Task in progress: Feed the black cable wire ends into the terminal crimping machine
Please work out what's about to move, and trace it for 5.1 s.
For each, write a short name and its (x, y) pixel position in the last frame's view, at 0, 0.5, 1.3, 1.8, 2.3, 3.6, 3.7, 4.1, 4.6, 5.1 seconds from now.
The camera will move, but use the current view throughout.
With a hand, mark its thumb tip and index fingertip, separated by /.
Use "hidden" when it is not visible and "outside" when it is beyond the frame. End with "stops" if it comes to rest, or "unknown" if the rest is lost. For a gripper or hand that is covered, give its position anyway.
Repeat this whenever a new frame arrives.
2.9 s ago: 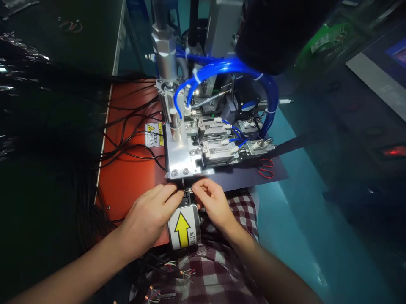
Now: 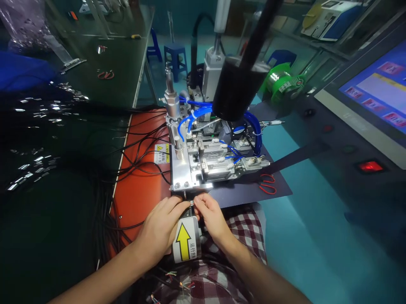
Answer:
black cable with colored wire ends: (191, 203) (191, 204) (163, 211) (147, 197) stops
black cable with colored wire ends: hidden hidden hidden hidden (155, 278) (193, 221) (192, 218) (190, 219) (190, 219) (187, 215)
left hand: (181, 213)/(191, 204) (182, 213)/(190, 204) (151, 240)/(159, 214) (149, 238)/(157, 214) (142, 259)/(150, 270) (192, 222)/(194, 228) (192, 220)/(193, 225) (189, 221)/(189, 225) (191, 222)/(184, 225) (189, 219)/(192, 214)
right hand: (194, 196)/(196, 206) (195, 194)/(196, 205) (194, 195)/(196, 206) (213, 199)/(208, 208) (220, 205)/(217, 214) (203, 215)/(199, 222) (204, 212)/(200, 221) (200, 210)/(196, 218) (198, 212)/(194, 220) (191, 217)/(192, 224)

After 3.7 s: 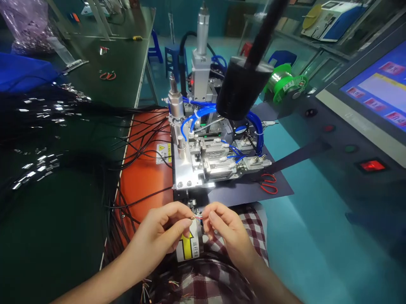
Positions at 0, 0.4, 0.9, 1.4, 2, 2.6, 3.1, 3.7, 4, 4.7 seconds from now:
black cable with colored wire ends: (195, 217) (193, 218) (192, 217) (190, 214) (190, 213) (189, 212) (187, 209) (187, 211) (185, 211) (184, 212)
left hand: (195, 218)/(196, 224) (192, 219)/(192, 223) (194, 221)/(187, 224) (192, 218)/(195, 212) (188, 212)/(188, 217) (187, 209)/(188, 212) stops
right hand: (207, 211)/(203, 219) (203, 209)/(199, 217) (200, 211)/(197, 218) (194, 216)/(195, 223) (196, 213)/(195, 220) (199, 222)/(191, 212) (197, 229)/(189, 212) (194, 215)/(192, 212) (189, 212)/(188, 216) (185, 217)/(185, 227)

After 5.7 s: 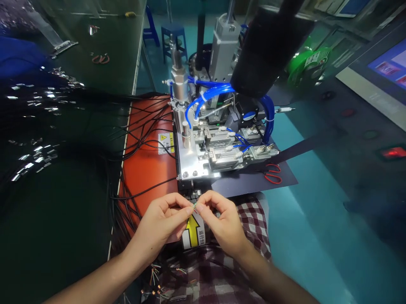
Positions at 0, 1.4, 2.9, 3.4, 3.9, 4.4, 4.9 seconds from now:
black cable with colored wire ends: (194, 206) (196, 210) (194, 210) (194, 210) (194, 210) (199, 206) (197, 192)
left hand: (196, 207)/(191, 214) (196, 210)/(192, 207) (197, 210)/(192, 217) (196, 208)/(192, 216) (196, 210)/(195, 216) (197, 205)/(199, 211) (183, 198)/(193, 194)
right hand: (198, 205)/(199, 213) (200, 205)/(202, 213) (197, 211)/(199, 215) (196, 208)/(200, 214) (199, 207)/(201, 215) (201, 204)/(204, 213) (202, 188)/(206, 195)

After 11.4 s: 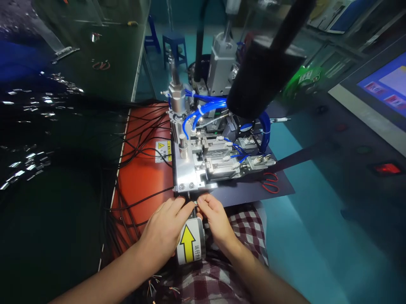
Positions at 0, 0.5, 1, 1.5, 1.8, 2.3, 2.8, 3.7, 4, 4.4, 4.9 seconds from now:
black cable with colored wire ends: (195, 203) (168, 209) (168, 208) (154, 200) stops
black cable with colored wire ends: hidden hidden hidden hidden (152, 249) (138, 259) (170, 281) (187, 234) (201, 227) (200, 219) (197, 220)
left hand: (183, 216)/(194, 207) (154, 240)/(164, 214) (155, 235)/(164, 210) (156, 231)/(164, 206) (140, 227)/(164, 219) (122, 245)/(139, 242) (156, 276)/(171, 280) (181, 240)/(183, 244) (200, 226)/(199, 237) (205, 223)/(200, 233) (197, 219)/(196, 228)
right hand: (198, 197)/(199, 206) (197, 199)/(199, 206) (198, 198)/(199, 206) (217, 200)/(212, 207) (221, 203)/(218, 209) (236, 203)/(232, 209) (233, 203)/(230, 210) (200, 218)/(195, 232) (208, 214)/(204, 225) (213, 216)/(208, 224) (199, 222)/(201, 227)

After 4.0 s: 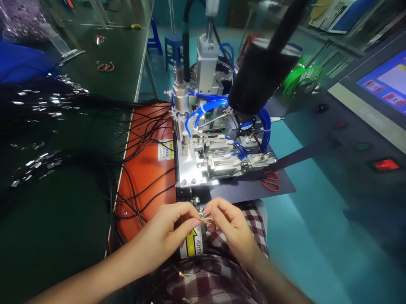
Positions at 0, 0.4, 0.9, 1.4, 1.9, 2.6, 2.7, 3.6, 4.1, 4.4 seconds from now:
black cable with colored wire ends: (202, 220) (202, 213) (199, 214) (195, 215) (196, 213) (200, 225) (200, 223) (199, 217) stops
left hand: (202, 219)/(201, 230) (206, 215)/(201, 225) (199, 212)/(198, 222) (194, 207)/(194, 215) (196, 210)/(196, 217) (202, 221)/(200, 228) (201, 219)/(199, 226) (202, 215)/(197, 224) stops
right hand: (209, 207)/(206, 218) (215, 210)/(210, 218) (201, 215)/(203, 221) (197, 222)/(199, 229) (199, 217)/(200, 224) (202, 212)/(206, 222) (203, 210)/(206, 220) (200, 217)/(204, 221) (199, 215)/(202, 218) (198, 215)/(201, 218)

